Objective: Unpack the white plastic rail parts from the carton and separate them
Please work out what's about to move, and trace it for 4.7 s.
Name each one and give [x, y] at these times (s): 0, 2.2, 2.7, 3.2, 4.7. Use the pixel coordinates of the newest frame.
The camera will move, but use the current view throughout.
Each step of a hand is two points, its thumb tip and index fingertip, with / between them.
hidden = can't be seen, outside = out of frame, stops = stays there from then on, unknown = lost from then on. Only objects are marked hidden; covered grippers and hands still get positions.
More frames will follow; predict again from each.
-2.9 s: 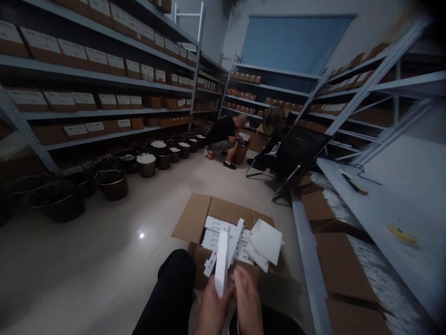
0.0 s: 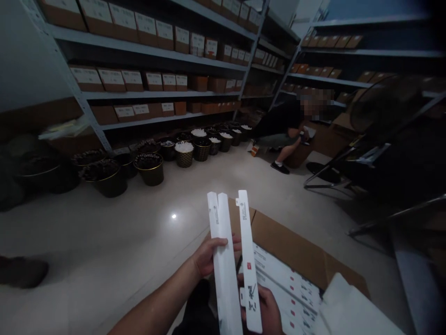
long white plastic case: [217, 261] [211, 247] [238, 257] [237, 270] [233, 285]
long white plastic case: [229, 261] [220, 250] [253, 269] [249, 279] [247, 290]
long white plastic case: [249, 261] [283, 264] [285, 259] [255, 288] [259, 293]
left hand: [228, 242]/[237, 238] [223, 225]/[225, 227] [260, 260]/[262, 246] [257, 253]/[257, 244] [249, 262]/[256, 257]
right hand: [251, 282]/[240, 282] [321, 304]/[306, 282] [316, 242]/[310, 238] [255, 220]/[246, 223] [251, 233]/[250, 228]

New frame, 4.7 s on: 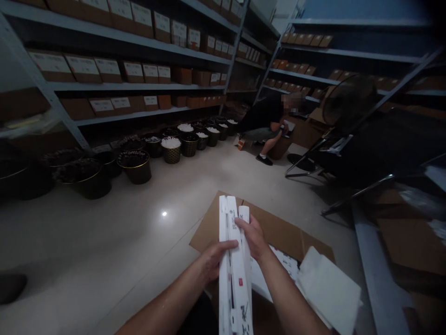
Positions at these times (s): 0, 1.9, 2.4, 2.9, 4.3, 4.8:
long white plastic case: [224, 265] [224, 248] [212, 260] [208, 266] hidden [187, 248]
long white plastic case: [236, 265] [242, 263] [195, 249] [199, 224] [212, 240] [219, 258]
long white plastic case: [246, 268] [251, 255] [255, 264] [230, 236] [230, 294] [231, 275]
left hand: [237, 243]/[243, 239] [240, 230]/[239, 231] [224, 224]/[228, 226] [222, 224]/[230, 232] unknown
right hand: [238, 218]/[237, 214] [238, 212]/[238, 214] [233, 233]/[230, 219] [228, 239]/[228, 233] [215, 249]/[219, 242] [219, 236]/[215, 242]

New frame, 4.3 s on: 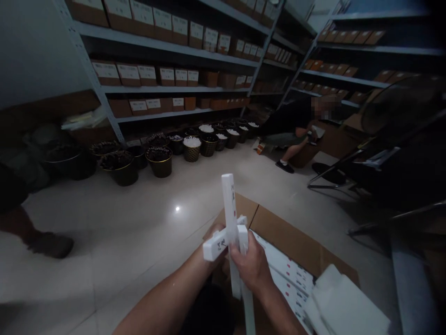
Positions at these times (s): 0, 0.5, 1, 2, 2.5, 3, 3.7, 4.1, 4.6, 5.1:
long white plastic case: hidden [211, 234] [221, 223] [205, 240] [182, 243] [193, 233] [181, 245] stops
long white plastic case: [231, 233] [238, 248] [239, 239] [211, 247] [184, 247] [196, 241] [188, 249] stops
long white plastic case: [246, 279] [247, 261] [244, 265] [201, 264] [185, 249] [192, 252] stops
long white plastic case: hidden hidden hidden [275, 252] [275, 252] [273, 251] [267, 250] outside outside hidden
long white plastic case: hidden hidden hidden [271, 262] [271, 262] [271, 258] [269, 261] outside outside hidden
right hand: [233, 241]/[237, 237] [239, 229]/[234, 235] [241, 220]/[234, 227] unknown

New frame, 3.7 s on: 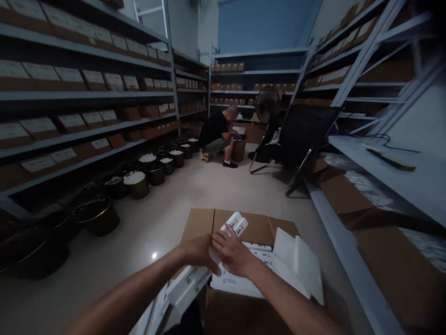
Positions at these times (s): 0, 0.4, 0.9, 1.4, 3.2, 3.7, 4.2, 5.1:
long white plastic case: [203, 258] [234, 322] outside hidden outside outside outside hidden
long white plastic case: [210, 266] [252, 315] outside outside outside outside outside hidden
left hand: [215, 266]/[216, 240] outside/[266, 331] unknown
right hand: [224, 259]/[211, 243] [276, 282]/[269, 252] outside outside outside outside outside unknown

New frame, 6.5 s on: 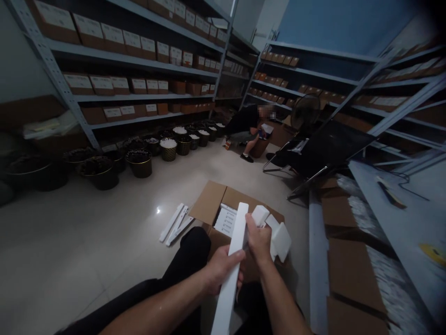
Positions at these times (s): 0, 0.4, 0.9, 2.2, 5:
long white plastic case: [232, 267] [226, 252] [203, 236] [204, 243] [210, 306]
long white plastic case: [252, 233] [251, 236] [226, 261] [214, 257] hidden
left hand: [244, 251]/[243, 257] [235, 222]/[234, 229] [205, 208]/[203, 212] [191, 277]/[198, 268] [257, 249]/[255, 247]
right hand: [248, 215]/[246, 220] [248, 219]/[245, 220] [214, 258]/[214, 260] [202, 291]/[193, 282] [306, 257]/[300, 252]

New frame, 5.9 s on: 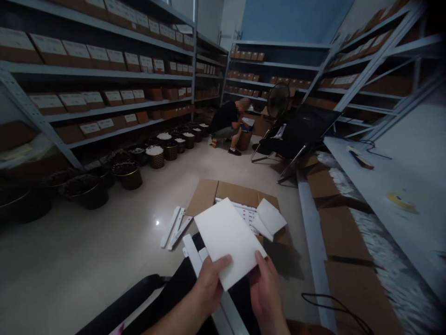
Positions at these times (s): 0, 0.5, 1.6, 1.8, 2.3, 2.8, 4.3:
long white plastic case: [223, 298] [223, 298] [223, 298] [223, 298] [223, 298] [223, 298] [229, 286]
white square sheet: [230, 242] [236, 243] [235, 240] [235, 242] [234, 236] hidden [275, 228]
left hand: [230, 257]/[232, 244] [236, 260]/[241, 250] [235, 250]/[239, 249] [235, 250]/[241, 251] [237, 240]/[240, 244] unknown
right hand: [258, 252]/[257, 243] [260, 259]/[261, 252] [239, 256]/[243, 251] [239, 256]/[242, 247] [255, 244]/[251, 248] [255, 293]/[249, 289] [242, 273]/[231, 274]

